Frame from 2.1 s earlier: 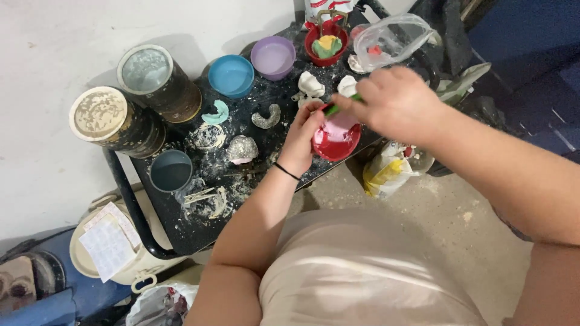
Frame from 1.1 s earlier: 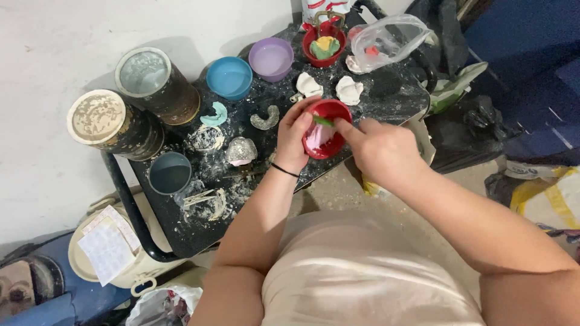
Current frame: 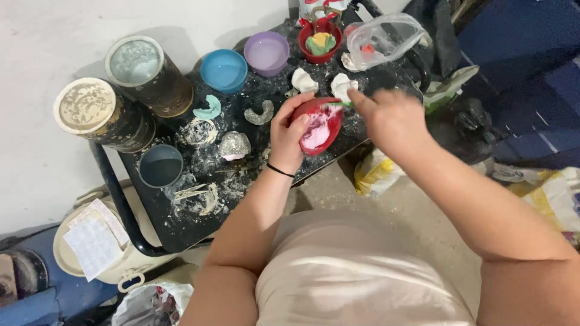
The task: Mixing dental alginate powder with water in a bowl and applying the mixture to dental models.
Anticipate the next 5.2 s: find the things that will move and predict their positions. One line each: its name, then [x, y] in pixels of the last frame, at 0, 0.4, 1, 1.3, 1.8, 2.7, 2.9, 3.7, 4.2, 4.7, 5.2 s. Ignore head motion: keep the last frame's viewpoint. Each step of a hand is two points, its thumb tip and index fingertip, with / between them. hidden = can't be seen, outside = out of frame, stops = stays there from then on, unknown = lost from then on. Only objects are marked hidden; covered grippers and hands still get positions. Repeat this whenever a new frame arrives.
red mixing bowl: [317, 126] [287, 116] [299, 134] [309, 136] stops
green spatula: [343, 104] [316, 164] [366, 144] [364, 145] [358, 127] [367, 128] [381, 118] [375, 102] [366, 123] [362, 119] [351, 107]
U-shaped metal impression tray: [259, 115] [259, 115] [259, 115] [265, 106] [314, 119] [329, 127] [327, 121] [322, 117] stops
left hand: [313, 115]/[313, 94] [284, 126]/[293, 105] [291, 131]/[301, 116] [272, 120]/[262, 108] [319, 130]/[309, 111] [348, 152]/[320, 99] [350, 149]/[318, 90] [353, 143]/[320, 82] [357, 143]/[324, 86] [350, 143]/[327, 92] [346, 137]/[322, 85]
right hand: [365, 108]/[356, 97] [324, 174]/[316, 172] [371, 152]/[365, 158] [369, 153]/[364, 161] [337, 137]/[347, 132] [349, 136]/[353, 132] [367, 123]/[369, 111] [375, 124]/[372, 101] [370, 135]/[371, 109] [369, 133]/[369, 107] [376, 113]/[363, 90]

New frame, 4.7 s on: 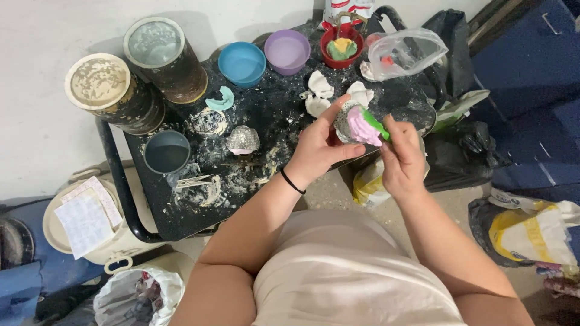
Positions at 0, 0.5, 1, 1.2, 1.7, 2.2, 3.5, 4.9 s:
green spatula: [380, 129] [371, 115] [364, 110] [363, 109] [358, 116] [371, 100] [351, 121] [370, 121]
U-shaped metal impression tray: [352, 123] [352, 120] [351, 124] [350, 125] [353, 129] [352, 127] [323, 115] [340, 134]
left hand: [365, 151]/[348, 96] [363, 144]/[344, 89] [363, 153]/[350, 99] [361, 154]/[348, 104] [363, 159]/[348, 100] [362, 166]/[350, 106] [327, 139]/[315, 91] [343, 172]/[336, 106]
right hand: [385, 144]/[389, 117] [396, 124]/[387, 100] [400, 114]/[385, 90] [397, 116]/[384, 93] [385, 123]/[374, 102] [386, 111]/[382, 89] [381, 137]/[368, 120] [377, 144]/[380, 119]

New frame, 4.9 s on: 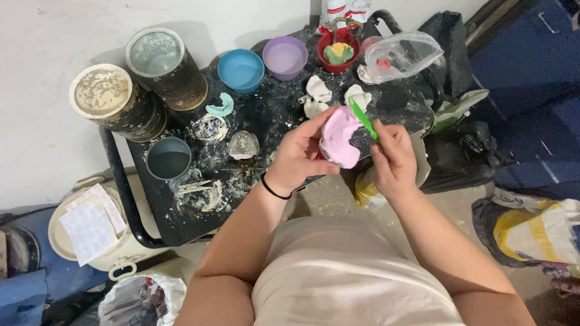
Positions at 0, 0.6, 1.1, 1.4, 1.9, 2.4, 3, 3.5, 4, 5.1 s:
green spatula: [367, 123] [379, 131] [354, 149] [333, 148] stops
U-shaped metal impression tray: [337, 138] [334, 122] [315, 117] [301, 116] [333, 150] [358, 137] [398, 135] [410, 140] [456, 143] [452, 109]
yellow dental model on metal articulator: [339, 47] [339, 47] [339, 47] [339, 47] [339, 47] [339, 47] [339, 47] [339, 47] [343, 43] [344, 14]
left hand: [342, 175]/[333, 110] [348, 157]/[325, 102] [334, 145]/[307, 99] [318, 145]/[288, 96] [334, 192]/[328, 122] [354, 179]/[346, 121] [307, 172]/[311, 157] [319, 164]/[311, 163] [341, 41]/[334, 9] [340, 5]/[330, 15]
right hand: [375, 146]/[377, 122] [385, 156]/[385, 129] [363, 165]/[362, 145] [344, 156]/[335, 145] [332, 192]/[387, 101] [353, 174]/[412, 99] [415, 152]/[422, 107] [437, 157]/[424, 112] [479, 160]/[465, 114] [456, 133]/[472, 89]

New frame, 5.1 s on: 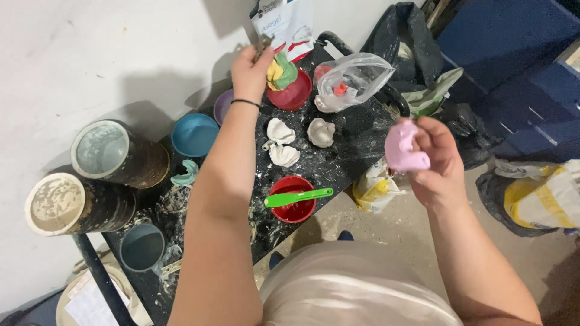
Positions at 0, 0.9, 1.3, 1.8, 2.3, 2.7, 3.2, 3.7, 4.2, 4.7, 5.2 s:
U-shaped metal impression tray: [404, 149] [297, 176] [295, 178] [292, 181] [287, 168] [303, 193] [277, 177] [275, 173] [280, 172] [278, 174] [275, 169]
yellow dental model on metal articulator: [275, 65] [238, 206] [233, 217] [233, 223] [233, 203] [248, 216] [261, 207] [265, 200] [268, 197] [267, 203] [257, 199]
left hand: [273, 50]/[267, 61] [251, 173]/[250, 150] [250, 182]/[246, 156] [256, 183]/[248, 162] [234, 169]/[238, 148] [217, 189]/[247, 143] [243, 166]/[263, 154] [252, 162]/[275, 148] [244, 163]/[258, 152] [248, 165]/[266, 155] [235, 167]/[245, 161]
right hand: [413, 175]/[420, 123] [306, 201]/[272, 156] [305, 204]/[271, 158] [304, 204]/[271, 162] [312, 210]/[292, 132] [305, 215]/[327, 145] [298, 221]/[333, 159] [298, 267]/[322, 192] [292, 247]/[318, 185] [291, 274]/[320, 197] [296, 232]/[312, 183]

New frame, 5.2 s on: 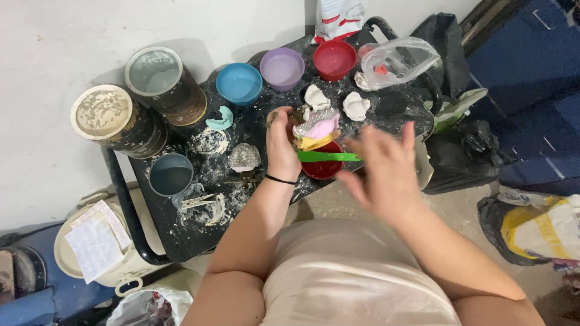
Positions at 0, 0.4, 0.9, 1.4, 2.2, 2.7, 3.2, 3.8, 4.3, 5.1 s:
U-shaped metal impression tray: [316, 123] [344, 114] [343, 111] [342, 122] [347, 129] [249, 110] [303, 144] [312, 150] [302, 137] [318, 163]
yellow dental model on metal articulator: [307, 135] [323, 130] [316, 127] [317, 132] [326, 141] [227, 124] [287, 151] [295, 152] [280, 145] [294, 152]
left hand: [281, 113]/[289, 110] [308, 118]/[293, 113] [329, 126]/[290, 115] [334, 136]/[294, 117] [350, 163]/[316, 127] [248, 131]/[205, 116] [294, 166]/[282, 159] [312, 170]/[296, 153] [299, 158]/[267, 137] [312, 170]/[296, 124]
right hand: [335, 176]/[367, 123] [356, 179]/[405, 119] [327, 192]/[381, 136] [360, 176]/[365, 120] [376, 185]/[388, 120] [385, 151]/[393, 118] [325, 155]/[335, 99] [313, 169]/[322, 119] [345, 149]/[359, 92] [331, 196]/[314, 139]

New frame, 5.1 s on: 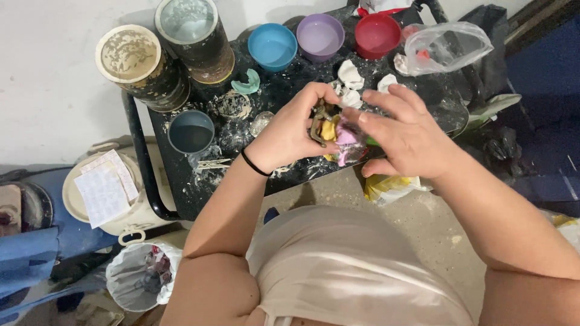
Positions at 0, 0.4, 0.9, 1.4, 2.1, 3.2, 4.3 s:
U-shaped metal impression tray: [351, 141] [354, 147] [352, 150] [350, 165] [352, 159] [297, 89] [296, 100]
yellow dental model on metal articulator: [327, 127] [327, 124] [328, 132] [338, 139] [337, 137] [279, 88] [277, 99]
left hand: [342, 148]/[334, 97] [344, 145]/[335, 94] [338, 151]/[338, 103] [344, 156]/[358, 115] [336, 147]/[356, 111] [293, 96]/[269, 71] [322, 149]/[339, 120]
right hand: [359, 178]/[354, 115] [355, 180]/[347, 125] [442, 132]/[408, 91] [380, 197]/[356, 152] [448, 103]/[394, 105] [406, 141]/[413, 117] [367, 181]/[365, 183]

